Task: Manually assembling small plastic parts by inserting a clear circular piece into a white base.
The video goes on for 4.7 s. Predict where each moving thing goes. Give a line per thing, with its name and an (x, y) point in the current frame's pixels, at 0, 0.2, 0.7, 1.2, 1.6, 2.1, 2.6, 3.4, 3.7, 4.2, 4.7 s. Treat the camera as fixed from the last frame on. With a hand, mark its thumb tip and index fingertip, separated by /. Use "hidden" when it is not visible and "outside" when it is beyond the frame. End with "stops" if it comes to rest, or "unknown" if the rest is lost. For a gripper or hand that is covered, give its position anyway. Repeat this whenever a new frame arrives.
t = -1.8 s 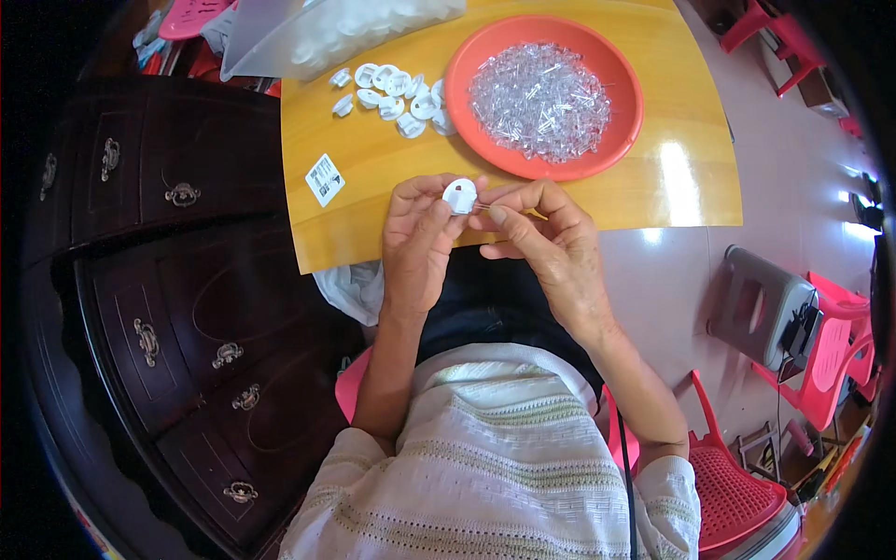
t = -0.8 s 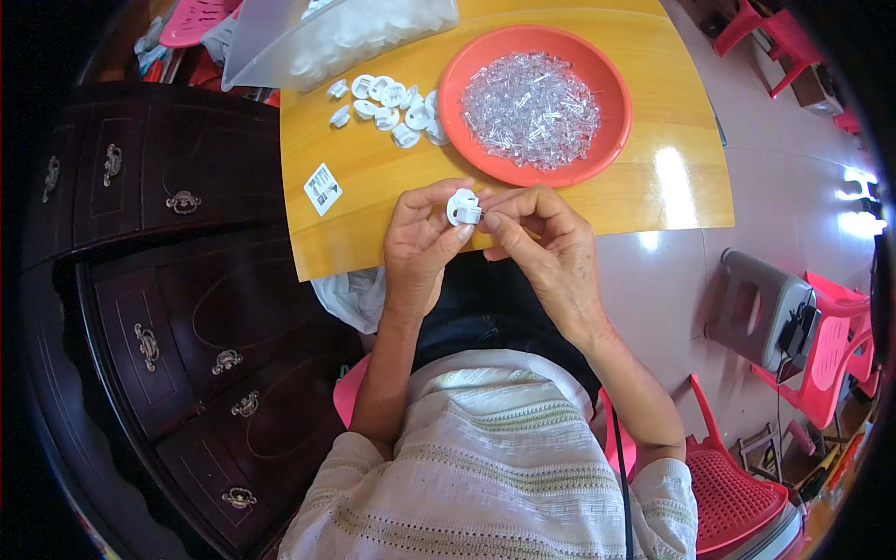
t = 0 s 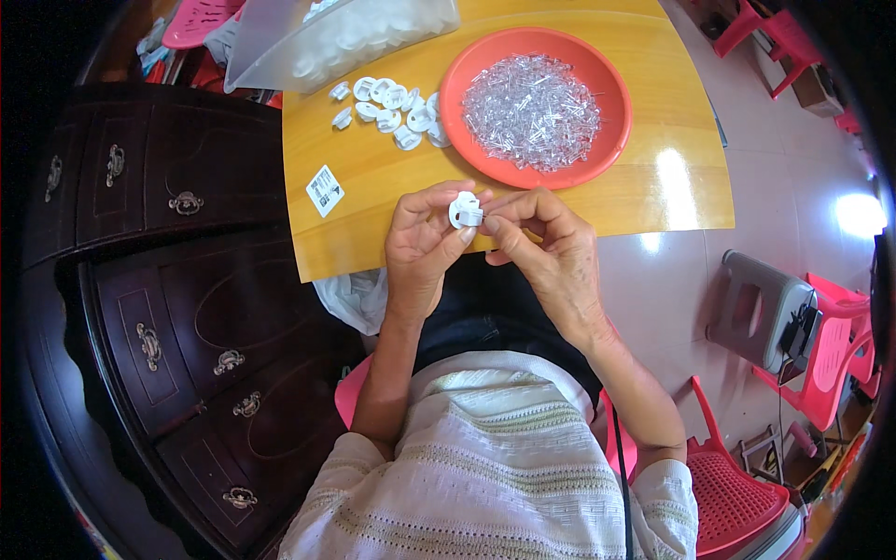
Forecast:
left hand: (471, 230)/(453, 195) (471, 231)/(453, 196) (466, 232)/(451, 199) (452, 227)/(444, 196) (456, 228)/(446, 195) (458, 230)/(447, 197) (459, 230)/(450, 196) (456, 229)/(449, 194) (456, 229)/(450, 197) (462, 230)/(458, 196) (455, 230)/(451, 197)

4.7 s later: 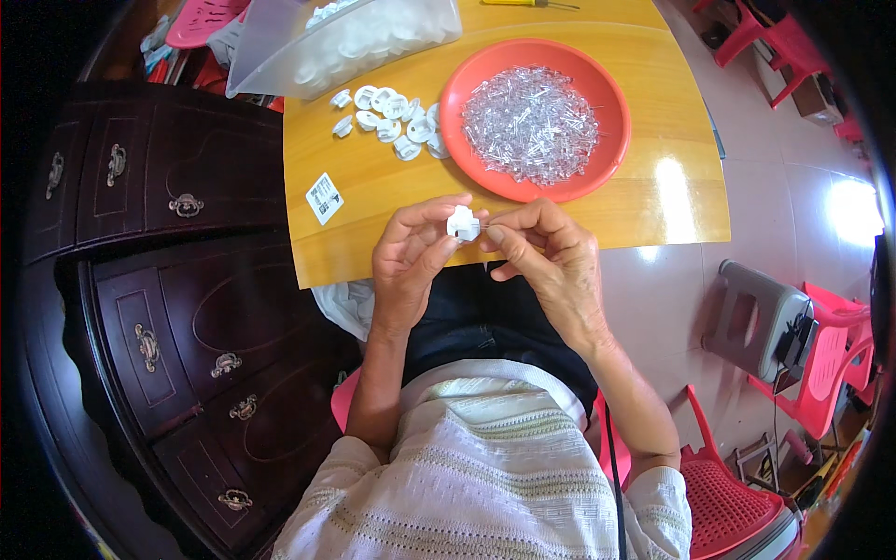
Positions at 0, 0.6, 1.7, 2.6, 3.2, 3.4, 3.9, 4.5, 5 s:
white round plastic base: (462, 223) (461, 223) hidden (460, 230) (470, 232) (473, 230) (481, 229) (317, 6) hidden
right hand: (496, 230)/(493, 229) (490, 238)/(492, 230) (489, 240)/(491, 231) (489, 237)/(491, 231) (490, 238)/(490, 233) (498, 227)/(496, 223) (498, 233)/(497, 233) (546, 195)/(553, 180) (550, 177)/(557, 155)

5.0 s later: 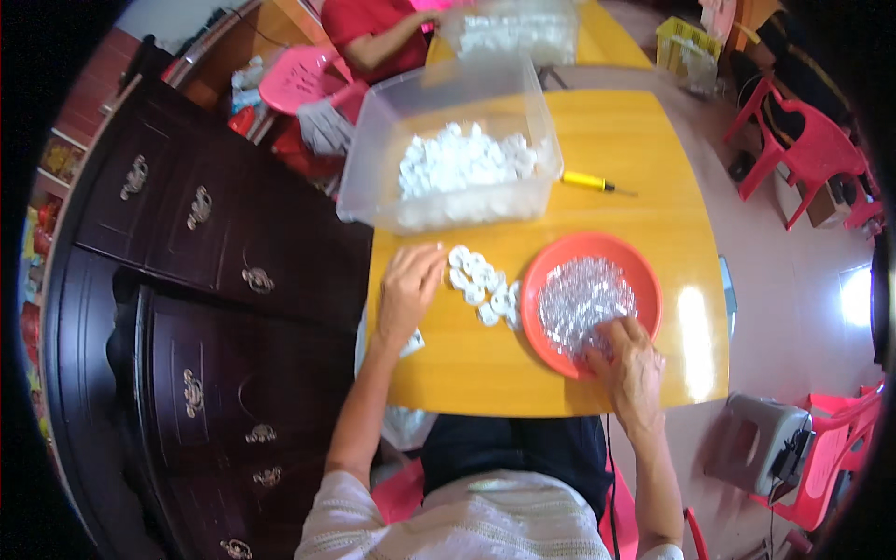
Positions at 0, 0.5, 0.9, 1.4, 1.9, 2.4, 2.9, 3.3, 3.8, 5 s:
white round plastic base: (444, 253) (446, 253) (434, 272) (494, 399) (550, 384) (543, 382) (545, 387) (535, 386) (539, 386) hidden
small clear piece with wire legs: hidden hidden hidden (604, 327) (595, 364) (549, 397) (548, 400) (552, 398) hidden hidden
left hand: (441, 265)/(441, 249) (448, 259)/(445, 247) (432, 278)/(430, 267) (481, 401)/(489, 385) (541, 385)/(548, 363) (532, 400)/(542, 390) (538, 397)/(541, 391) (522, 394)/(530, 366) (530, 396)/(538, 368) unknown
right hand: (595, 352)/(603, 335) (600, 349)/(603, 342) (605, 334)/(604, 330) (613, 341)/(615, 329) (606, 366)/(611, 353) (566, 400)/(563, 393) (560, 403)/(556, 395) (560, 403)/(561, 399) (556, 407)/(559, 403) unknown

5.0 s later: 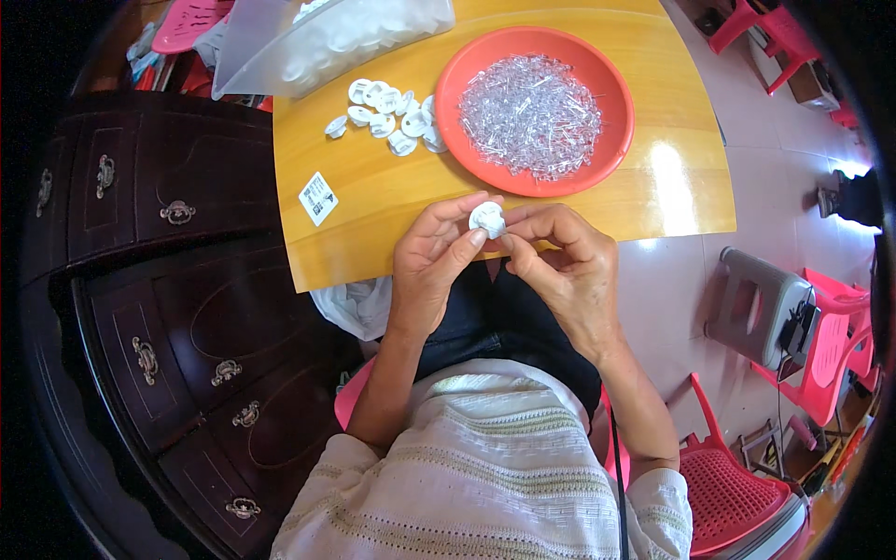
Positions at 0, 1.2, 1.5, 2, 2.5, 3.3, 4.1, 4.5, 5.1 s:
white round plastic base: hidden (485, 227) (487, 233) (499, 233) (425, 90) hidden hidden hidden hidden
white round plastic base: (336, 127) (336, 127) (336, 127) (336, 127) (336, 127) (336, 127) (343, 142) (481, 202) (504, 221)
small clear piece with wire legs: hidden hidden hidden hidden hidden hidden hidden (525, 171) (514, 230)

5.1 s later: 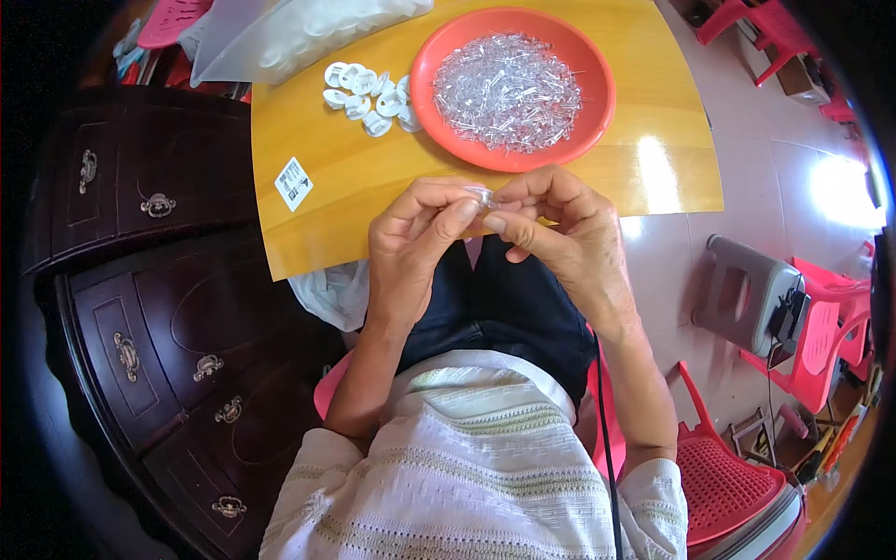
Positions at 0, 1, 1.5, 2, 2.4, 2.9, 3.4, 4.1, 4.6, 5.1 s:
white round plastic base: (477, 195) (452, 204) stops
small clear piece with wire legs: (489, 204) (469, 214) hidden hidden hidden hidden hidden hidden (477, 213) hidden
left hand: (465, 208)/(472, 194) (431, 212)/(436, 194) (440, 220)/(435, 208) (447, 224)/(446, 176) (447, 224)/(447, 178) (450, 228)/(446, 180) stops
right hand: (498, 211)/(500, 199) (486, 220)/(489, 220) stops

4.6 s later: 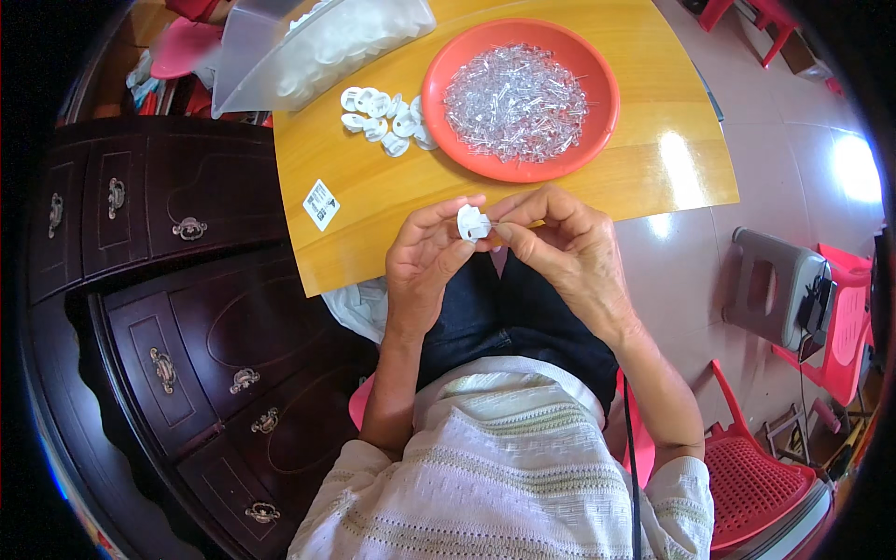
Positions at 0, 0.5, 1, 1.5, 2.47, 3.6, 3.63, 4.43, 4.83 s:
white round plastic base: (473, 223) (473, 223) (475, 225) (481, 226) (466, 189) hidden hidden hidden hidden
left hand: (467, 243)/(460, 200) (468, 245)/(461, 200) (468, 247)/(463, 203) (476, 250)/(469, 204) (444, 191)/(461, 165) (362, 107)/(353, 88) (362, 108)/(354, 90) (353, 101)/(348, 87) (357, 110)/(355, 93)

